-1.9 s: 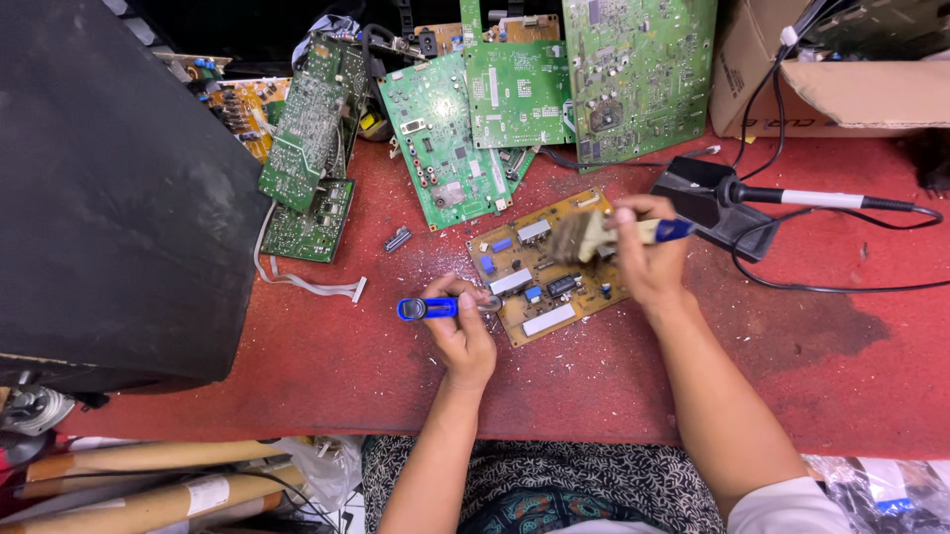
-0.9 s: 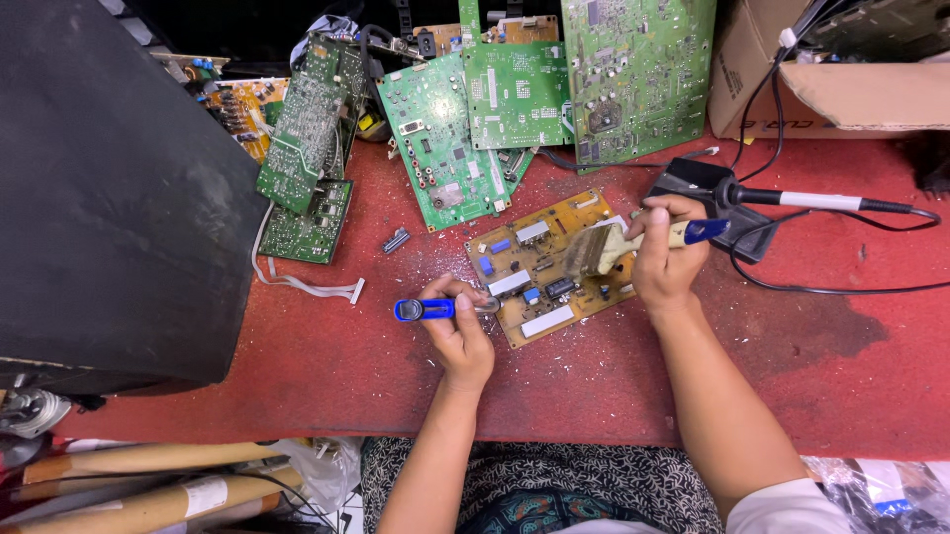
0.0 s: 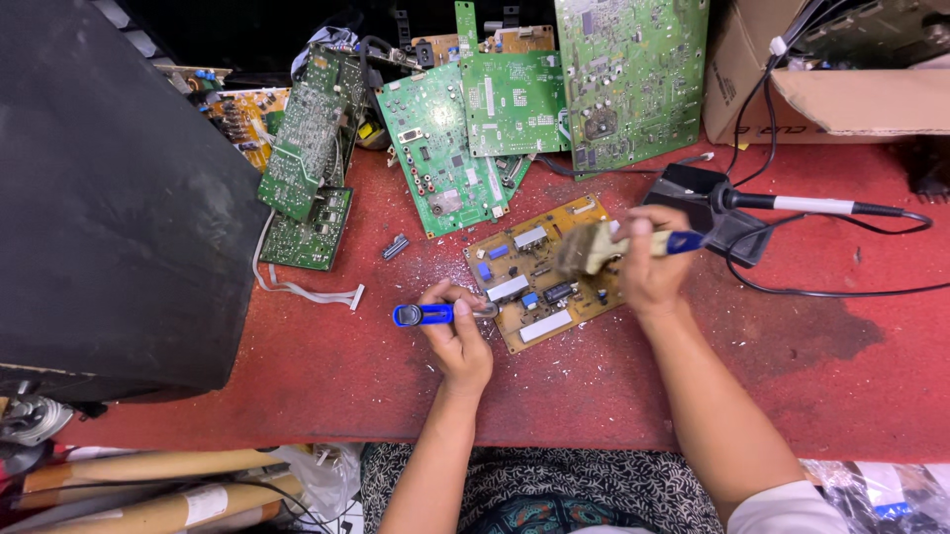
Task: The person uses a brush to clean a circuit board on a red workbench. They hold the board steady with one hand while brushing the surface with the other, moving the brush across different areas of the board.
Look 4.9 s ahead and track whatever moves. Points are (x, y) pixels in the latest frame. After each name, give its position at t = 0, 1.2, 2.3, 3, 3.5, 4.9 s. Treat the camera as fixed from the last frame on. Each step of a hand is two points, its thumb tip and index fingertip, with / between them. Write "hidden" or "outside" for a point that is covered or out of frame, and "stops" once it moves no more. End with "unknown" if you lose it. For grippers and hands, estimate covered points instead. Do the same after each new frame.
cream paintbrush with blue handle tip: (620, 246) (619, 245) (628, 251) (619, 300) (645, 296) (621, 284)
right hand: (639, 222)/(627, 215) (634, 217)/(623, 212) (642, 218)/(629, 216) (618, 296)/(612, 291) (673, 280)/(652, 274) (649, 276)/(633, 267)

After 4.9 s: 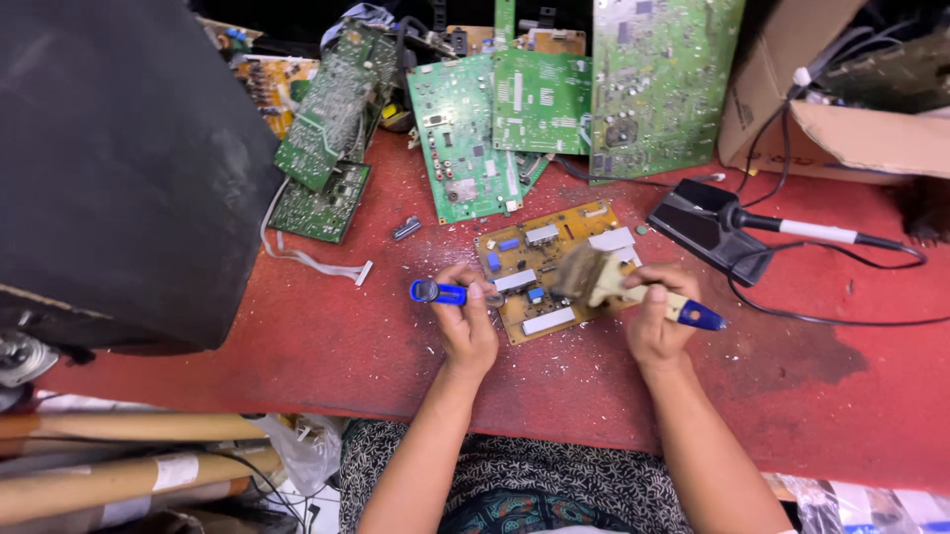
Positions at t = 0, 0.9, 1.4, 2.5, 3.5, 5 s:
cream paintbrush with blue handle tip: (629, 289) (636, 306) (635, 278) (658, 294) (633, 277) (620, 277)
right hand: (658, 284)/(642, 274) (656, 298)/(641, 290) (640, 267)/(670, 246) (689, 273)/(664, 276) (649, 272)/(636, 270) (634, 272)/(628, 272)

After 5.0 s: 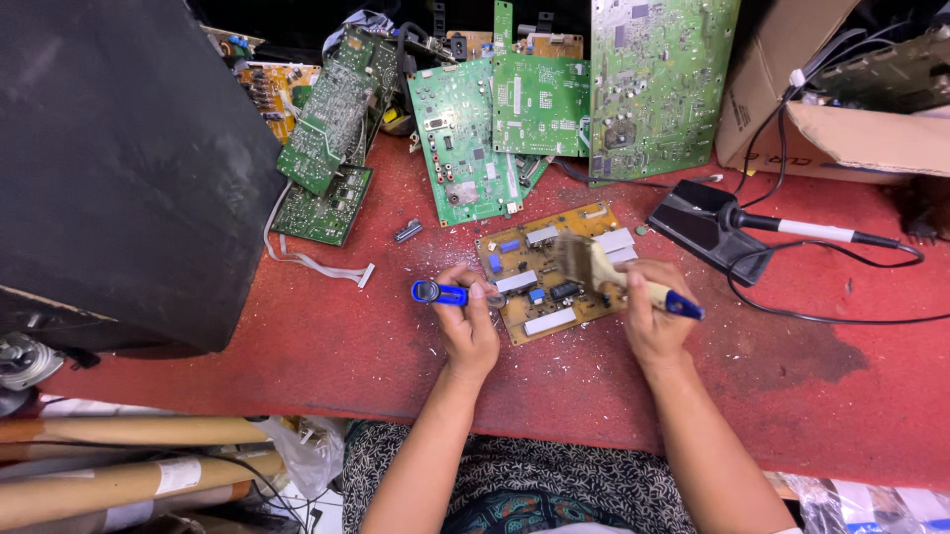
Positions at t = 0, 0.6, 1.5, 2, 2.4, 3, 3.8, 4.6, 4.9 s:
cream paintbrush with blue handle tip: (619, 277) (599, 277) (604, 276) (626, 269) (628, 268) (603, 283) (608, 283) (605, 283) (626, 271)
right hand: (633, 272)/(627, 272) (610, 274)/(608, 271) (620, 269)/(614, 271) (639, 260)/(634, 264) (643, 261)/(636, 265) (619, 276)/(615, 275) (627, 278)/(616, 276) (619, 275)/(614, 275) (640, 271)/(637, 270)

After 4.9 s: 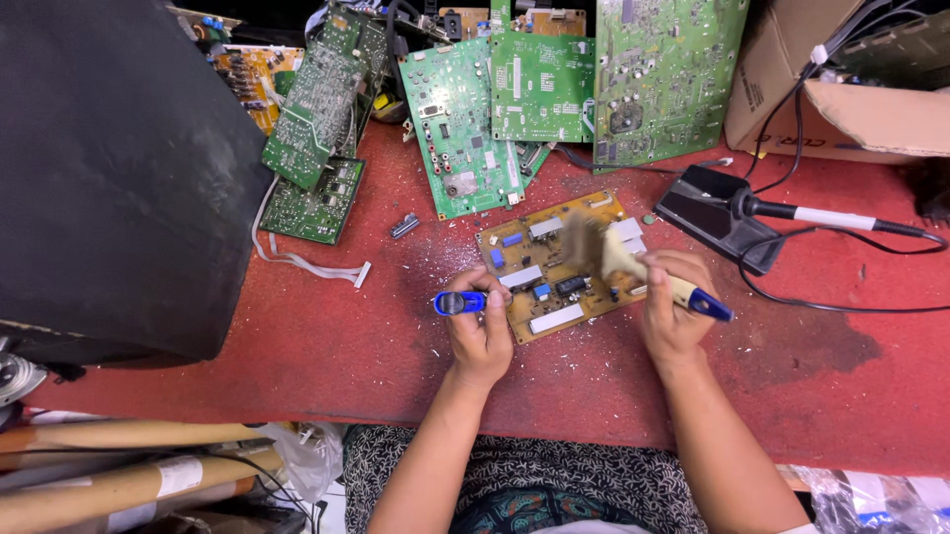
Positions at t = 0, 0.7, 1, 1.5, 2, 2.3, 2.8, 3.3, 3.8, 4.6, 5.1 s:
cream paintbrush with blue handle tip: (637, 267) (639, 266) (617, 272) (650, 266) (638, 274) (642, 269) (646, 274) (647, 276) (601, 276) (636, 249) (623, 263)
right hand: (652, 267)/(648, 265) (652, 260)/(648, 260) (630, 264)/(626, 265) (669, 258)/(663, 258) (653, 268)/(643, 267) (654, 263)/(648, 266) (670, 265)/(657, 261) (674, 267)/(658, 262) (602, 277)/(607, 265) (646, 252)/(663, 238) (637, 262)/(655, 242)

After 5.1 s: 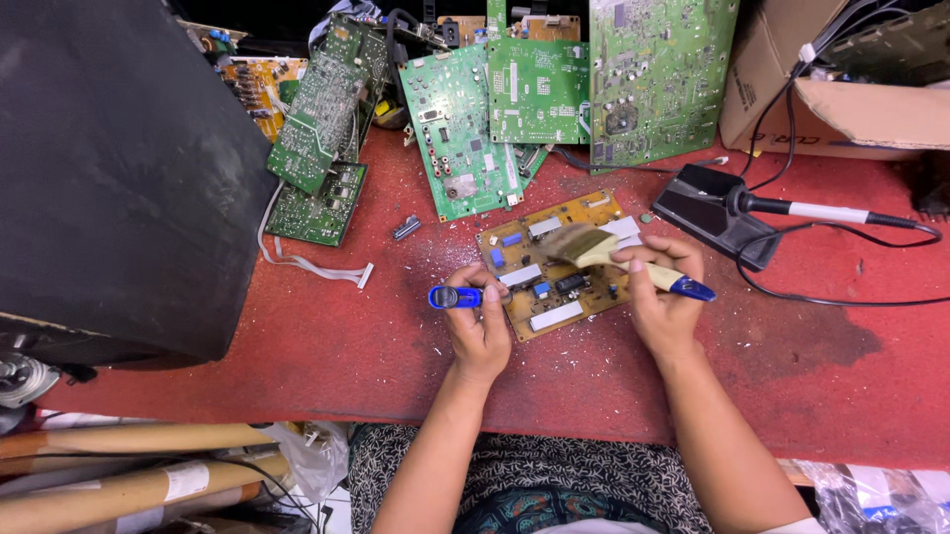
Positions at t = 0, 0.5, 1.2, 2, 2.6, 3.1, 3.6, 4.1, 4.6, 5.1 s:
cream paintbrush with blue handle tip: (620, 261) (611, 267) (610, 267) (604, 273) (622, 258) (613, 265) (613, 262) (622, 253) (609, 265) (603, 274)
right hand: (635, 261)/(652, 240) (617, 271)/(633, 249) (613, 272)/(625, 251) (611, 273)/(624, 249) (626, 261)/(636, 245) (614, 267)/(626, 246) (613, 266)/(627, 244) (623, 259)/(636, 241) (606, 270)/(617, 250) (604, 279)/(615, 254)

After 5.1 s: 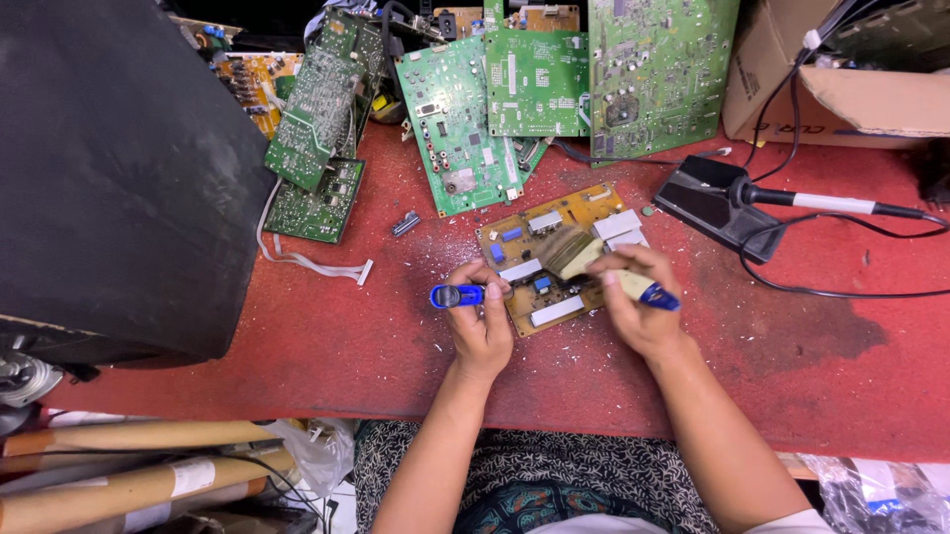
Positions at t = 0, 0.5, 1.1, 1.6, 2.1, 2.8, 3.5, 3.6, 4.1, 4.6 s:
cream paintbrush with blue handle tip: (604, 267) (619, 258) (604, 263) (614, 248) (627, 232) (623, 215) (618, 211) (607, 220) (644, 205) (641, 210)
right hand: (605, 272)/(617, 247) (623, 262)/(639, 237) (604, 270)/(617, 247) (615, 256)/(629, 234) (631, 240)/(646, 218) (621, 228)/(635, 203) (616, 229)/(625, 203) (606, 236)/(617, 209) (640, 219)/(652, 197) (641, 224)/(651, 202)

